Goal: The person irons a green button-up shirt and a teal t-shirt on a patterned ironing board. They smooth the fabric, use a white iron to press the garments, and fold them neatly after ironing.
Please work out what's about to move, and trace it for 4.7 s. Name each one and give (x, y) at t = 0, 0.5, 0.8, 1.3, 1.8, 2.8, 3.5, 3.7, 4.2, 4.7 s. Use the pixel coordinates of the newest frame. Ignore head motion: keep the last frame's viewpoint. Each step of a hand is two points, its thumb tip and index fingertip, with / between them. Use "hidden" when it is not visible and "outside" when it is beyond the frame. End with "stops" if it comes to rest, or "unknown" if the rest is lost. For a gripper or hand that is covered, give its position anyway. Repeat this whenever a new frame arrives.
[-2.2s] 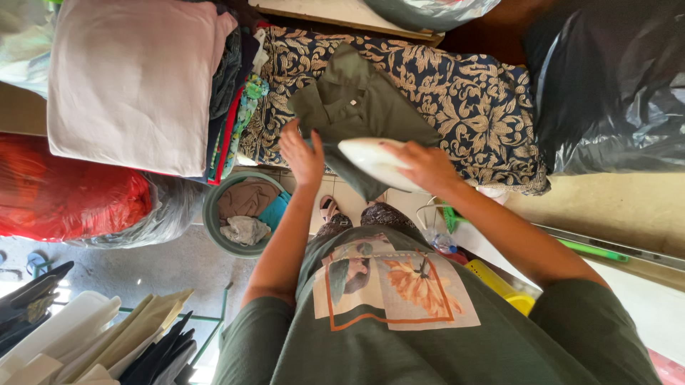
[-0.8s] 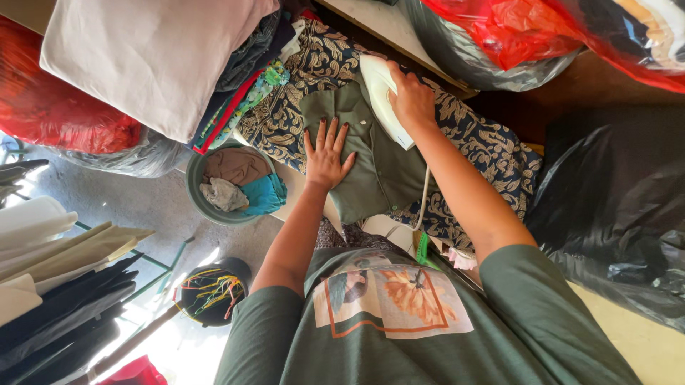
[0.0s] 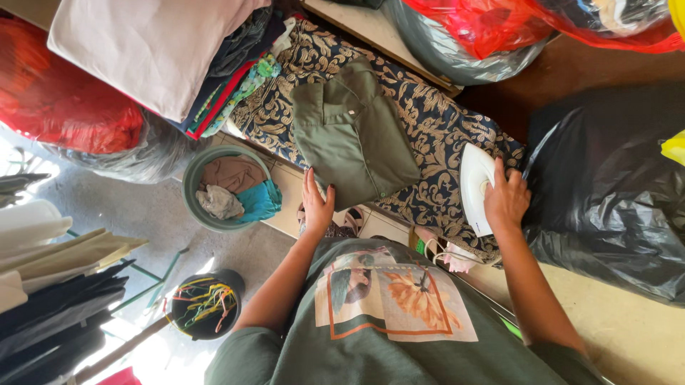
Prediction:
green button-up shirt: (353, 137) (343, 136) (345, 142) (346, 152) outside (149, 12) (169, 22) (132, 7) (156, 19) (156, 19)
left hand: (331, 187)/(309, 170) (324, 176)/(318, 174) (326, 175)/(326, 170) (281, 125)/(290, 120) (102, 1)/outside (191, 34)/outside (215, 54)/outside (171, 27)/outside (147, 25)/outside (147, 25)/outside
right hand: (485, 184)/(498, 156) (389, 157)/(402, 139) (394, 164)/(392, 151) (406, 150)/(399, 138) (215, 103)/(237, 58) (248, 51)/(262, 48) (259, 6)/outside outside (159, 21)/outside (158, 21)/outside

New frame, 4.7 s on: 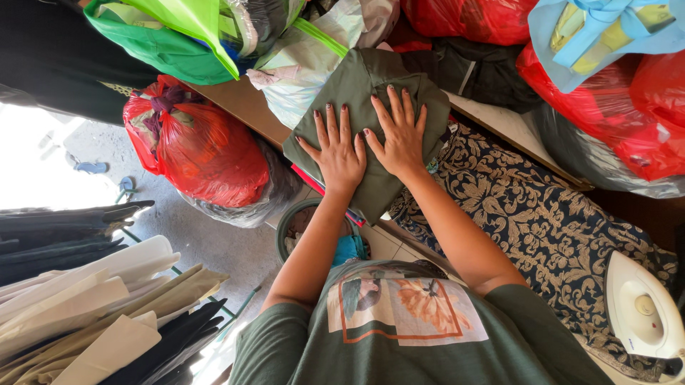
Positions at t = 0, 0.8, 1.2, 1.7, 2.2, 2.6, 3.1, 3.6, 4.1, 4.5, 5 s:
green button-up shirt: (368, 130) (372, 156) (279, 274) stops
teal t-shirt: (347, 249) (347, 249) (347, 249) (347, 249) (347, 249) (347, 249) (347, 249) (339, 236) (305, 259) (307, 267) (282, 285)
left hand: (358, 135)/(342, 107) (286, 156)/(286, 160) (313, 225)/(312, 222) (366, 305)/(356, 300) (352, 301)/(341, 291) (316, 287)/(310, 280) (318, 281)/(316, 277) (320, 278)/(319, 274) (304, 274)/(300, 259) (277, 272)/(274, 260) (237, 263)/(238, 258)
right hand: (366, 131)/(375, 96) (343, 147)/(347, 114) (375, 265)/(370, 249) (401, 297)/(391, 280) (376, 281)/(367, 264) (336, 273)/(333, 257) (341, 245)/(343, 232) (326, 246)/(327, 244) (291, 296)/(295, 293) (346, 321)/(350, 316) (354, 317)/(357, 310)

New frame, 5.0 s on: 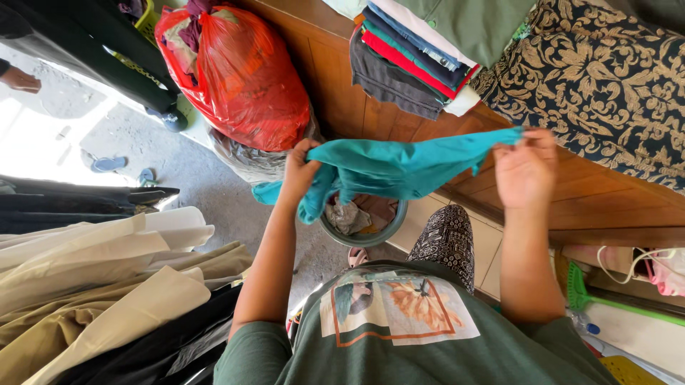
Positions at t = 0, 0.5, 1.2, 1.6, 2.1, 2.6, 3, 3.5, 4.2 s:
teal t-shirt: (385, 168) (350, 191) (400, 163) (369, 186) (388, 181) (396, 175) (363, 192) (357, 177) (340, 161)
left hand: (320, 159)/(321, 153) (365, 163)/(366, 150) (333, 158)/(333, 152) (392, 164)/(395, 145) (387, 159)/(392, 148) (365, 155)/(368, 157) (384, 150)/(384, 157) (382, 186)/(365, 157) (293, 125)/(299, 123)
right hand: (518, 149)/(524, 135) (370, 171)/(366, 160) (462, 144)/(460, 136) (384, 180)/(392, 166) (417, 162)/(412, 168) (458, 144)/(453, 139) (383, 181)/(389, 152) (367, 156)/(365, 155) (404, 166)/(402, 155)

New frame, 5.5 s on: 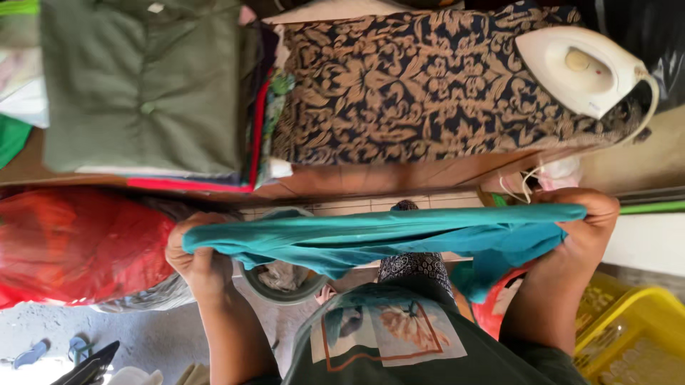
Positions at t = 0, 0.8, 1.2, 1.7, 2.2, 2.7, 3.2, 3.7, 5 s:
teal t-shirt: (385, 237) (396, 124) (403, 119) (390, 117) (390, 116) (390, 116) (390, 116) (390, 116) (363, 140)
left hand: (208, 245)/(213, 233) (232, 127)/(236, 132) (257, 103)/(254, 103) (349, 106)/(331, 83) (355, 123)/(333, 105) (353, 122)/(332, 104) (352, 120)/(331, 103) (351, 122)/(329, 105) (422, 105)/(404, 100)
right hand: (557, 221)/(551, 217) (536, 121)/(530, 120) (534, 115)/(528, 114) (433, 108)/(438, 84) (433, 112)/(440, 90) (421, 123)/(425, 99) (419, 122)/(424, 97) (418, 119)/(422, 95) (480, 150)/(485, 132)

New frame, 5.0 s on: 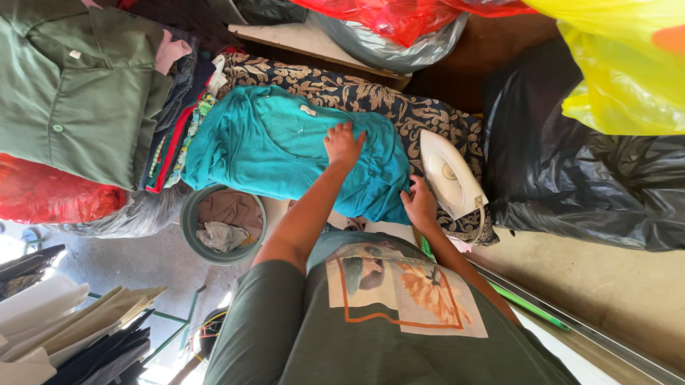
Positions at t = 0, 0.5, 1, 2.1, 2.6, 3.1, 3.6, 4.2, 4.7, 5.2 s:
white clothes iron: (451, 175) (451, 175) (451, 175) (451, 175) (451, 175) (451, 175) (451, 175) (451, 175) (475, 178) (398, 154)
teal t-shirt: (300, 152) (302, 156) (227, 199) (253, 181) (319, 148) (333, 146) (343, 148) stops
left hand: (364, 134)/(349, 124) (319, 111)/(319, 112) (162, 212)/(133, 200) (152, 133)/(136, 124) (274, 87)/(269, 76) (289, 97)/(285, 81) (291, 98)/(285, 78) (354, 150)/(352, 122) (333, 162)/(326, 136) (326, 164)/(315, 135)
right hand: (401, 193)/(411, 178) (418, 184)/(415, 183) (370, 203)/(368, 195) (421, 194)/(418, 192) (447, 205)/(444, 203) (432, 196)/(436, 197) (444, 201)/(456, 194) (410, 190)/(425, 172) (467, 173)/(485, 161) (386, 154)/(400, 138)

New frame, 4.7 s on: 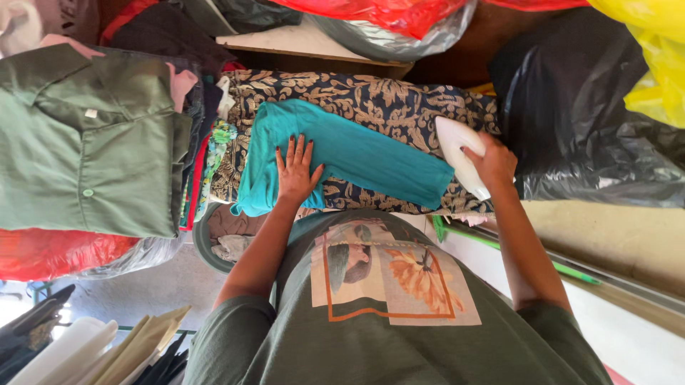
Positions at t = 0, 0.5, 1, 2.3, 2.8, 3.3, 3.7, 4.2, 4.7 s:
white clothes iron: (467, 156) (380, 149) (340, 136) (429, 175) (464, 183) (484, 164) (488, 159) (476, 140) (476, 140)
teal t-shirt: (332, 153) (332, 153) (332, 153) (332, 153) (332, 153) (332, 153) (332, 153) (332, 153) (295, 149)
left hand: (322, 166)/(309, 141) (315, 170)/(298, 143) (311, 166)/(294, 139) (309, 162)/(293, 135) (307, 164)/(292, 137) (309, 162)/(295, 134) (326, 177)/(310, 157) (356, 209)/(337, 186) (360, 199)/(343, 177)
right hand: (461, 148)/(477, 132) (373, 147)/(384, 128) (340, 137)/(347, 119) (426, 175)/(439, 159) (460, 173)/(481, 164) (481, 152)/(499, 136) (482, 147)/(495, 128) (423, 150)/(420, 137) (396, 153)/(398, 146)

